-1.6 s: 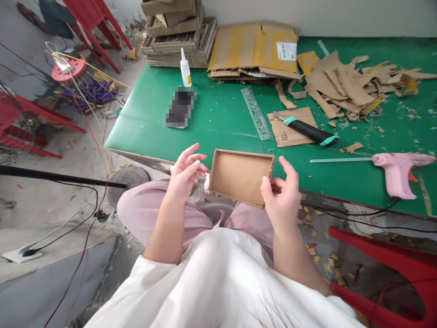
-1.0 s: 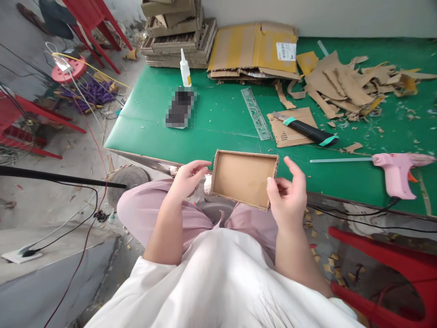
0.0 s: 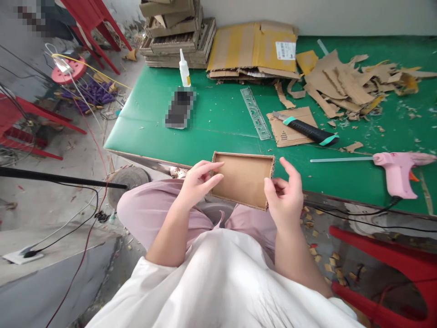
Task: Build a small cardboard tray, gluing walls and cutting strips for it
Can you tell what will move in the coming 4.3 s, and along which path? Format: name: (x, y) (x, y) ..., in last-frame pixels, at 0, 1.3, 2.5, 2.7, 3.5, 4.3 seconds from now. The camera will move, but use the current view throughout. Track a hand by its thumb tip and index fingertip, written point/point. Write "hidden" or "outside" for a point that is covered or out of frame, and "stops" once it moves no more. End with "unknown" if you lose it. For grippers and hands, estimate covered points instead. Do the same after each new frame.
left hand: (222, 175)/(225, 165) (227, 188)/(228, 164) (231, 198)/(234, 173) (229, 198)/(235, 175) (205, 174)/(221, 182) (211, 190)/(207, 194)

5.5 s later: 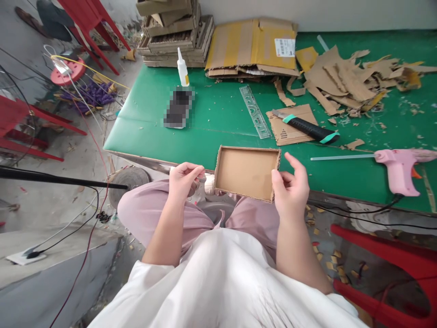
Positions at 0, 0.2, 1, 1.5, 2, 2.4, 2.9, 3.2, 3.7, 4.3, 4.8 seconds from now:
small cardboard tray: (247, 172) (250, 170) (254, 169) (255, 175) (256, 173) (250, 168) (248, 167) (250, 169) (252, 169) (241, 165) (259, 170)
left hand: (204, 166)/(201, 170) (199, 162)/(204, 173) (215, 172)/(217, 169) (212, 169)/(217, 159) (214, 173)/(214, 159) (209, 171)/(210, 155) (208, 169)/(209, 157) (207, 168)/(209, 164) (208, 168)/(209, 166) (200, 166)/(199, 166) (203, 175)/(199, 169)
right hand: (272, 172)/(284, 156) (276, 170)/(288, 155) (270, 184)/(297, 160) (285, 181)/(308, 162) (279, 186)/(302, 164) (267, 181)/(278, 169) (264, 182)/(271, 175) (264, 182)/(270, 177) (265, 181)/(269, 178) (249, 187)/(261, 167) (252, 189)/(261, 185)

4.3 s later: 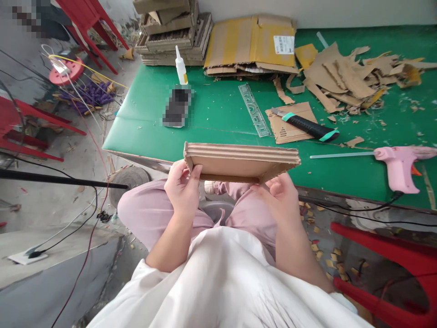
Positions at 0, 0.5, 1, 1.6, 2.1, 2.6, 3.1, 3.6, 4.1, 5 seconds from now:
small cardboard tray: (240, 163) (258, 168) (248, 158) (256, 160) (256, 159) (248, 151) (249, 153) (245, 169) (252, 180) (251, 190)
left hand: (199, 165)/(197, 165) (201, 174)/(198, 168) (204, 171)/(199, 168) (208, 172)/(202, 173) (211, 171)/(205, 174) (209, 170)/(201, 175) (212, 168)/(209, 165) (206, 168)/(204, 166) (208, 173)/(211, 164) (200, 177)/(210, 161)
right hand: (249, 185)/(260, 165) (251, 188)/(260, 184) (253, 185)/(266, 171) (257, 182)/(269, 177) (255, 183)/(269, 173) (251, 186)/(265, 166) (248, 183)/(263, 169) (260, 185)/(278, 161) (285, 192)/(281, 173) (281, 205)/(280, 184)

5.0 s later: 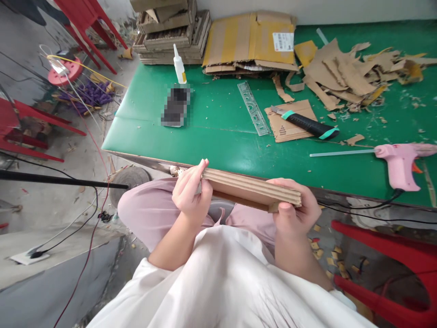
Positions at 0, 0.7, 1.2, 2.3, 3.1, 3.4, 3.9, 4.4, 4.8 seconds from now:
small cardboard tray: (249, 190) (240, 189) (233, 184) (224, 100) (226, 104) (227, 102) (205, 93) (222, 119) (222, 108)
left hand: (199, 177)/(208, 161) (212, 165)/(214, 156) (200, 155)/(208, 153) (209, 89)/(210, 84) (207, 92)/(212, 86) (208, 91)/(211, 85) (185, 93)/(176, 80) (204, 111)/(209, 96) (187, 79)/(198, 80)
right hand: (280, 204)/(278, 183) (275, 168)/(265, 157) (264, 165)/(261, 154) (251, 90)/(252, 103) (254, 94)/(254, 105) (255, 92)/(252, 101) (258, 92)/(259, 91) (251, 115)/(248, 107) (248, 92)/(244, 92)

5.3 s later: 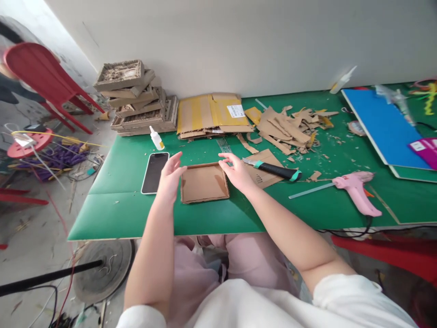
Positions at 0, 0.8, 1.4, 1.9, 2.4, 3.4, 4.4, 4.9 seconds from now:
pink hot glue gun: (356, 189) (356, 189) (356, 189) (375, 189) (427, 203) hidden (369, 175) (368, 178)
left hand: (186, 167)/(181, 154) (186, 162)/(186, 156) (185, 156)/(184, 148) (179, 155)/(177, 148) unknown
right hand: (221, 161)/(217, 156) (221, 157)/(215, 154) (323, 174)/(324, 166) (376, 199)/(386, 186) (398, 219)/(410, 200) unknown

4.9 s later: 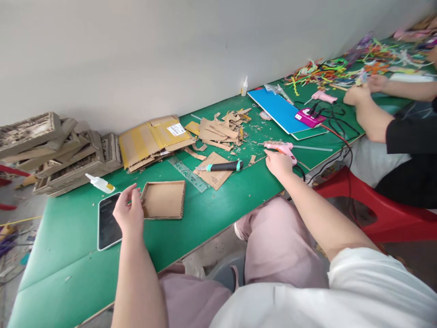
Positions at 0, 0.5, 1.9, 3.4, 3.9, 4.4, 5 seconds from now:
left hand: (135, 191)/(136, 185) (137, 191)/(137, 185) (140, 192)/(138, 185) (126, 210)/(100, 207) (129, 219)/(115, 214) (119, 223)/(104, 216) (119, 197)/(119, 190)
right hand: (268, 157)/(265, 151) (265, 157)/(264, 151) (259, 156)/(258, 157) (268, 156)/(264, 151) unknown

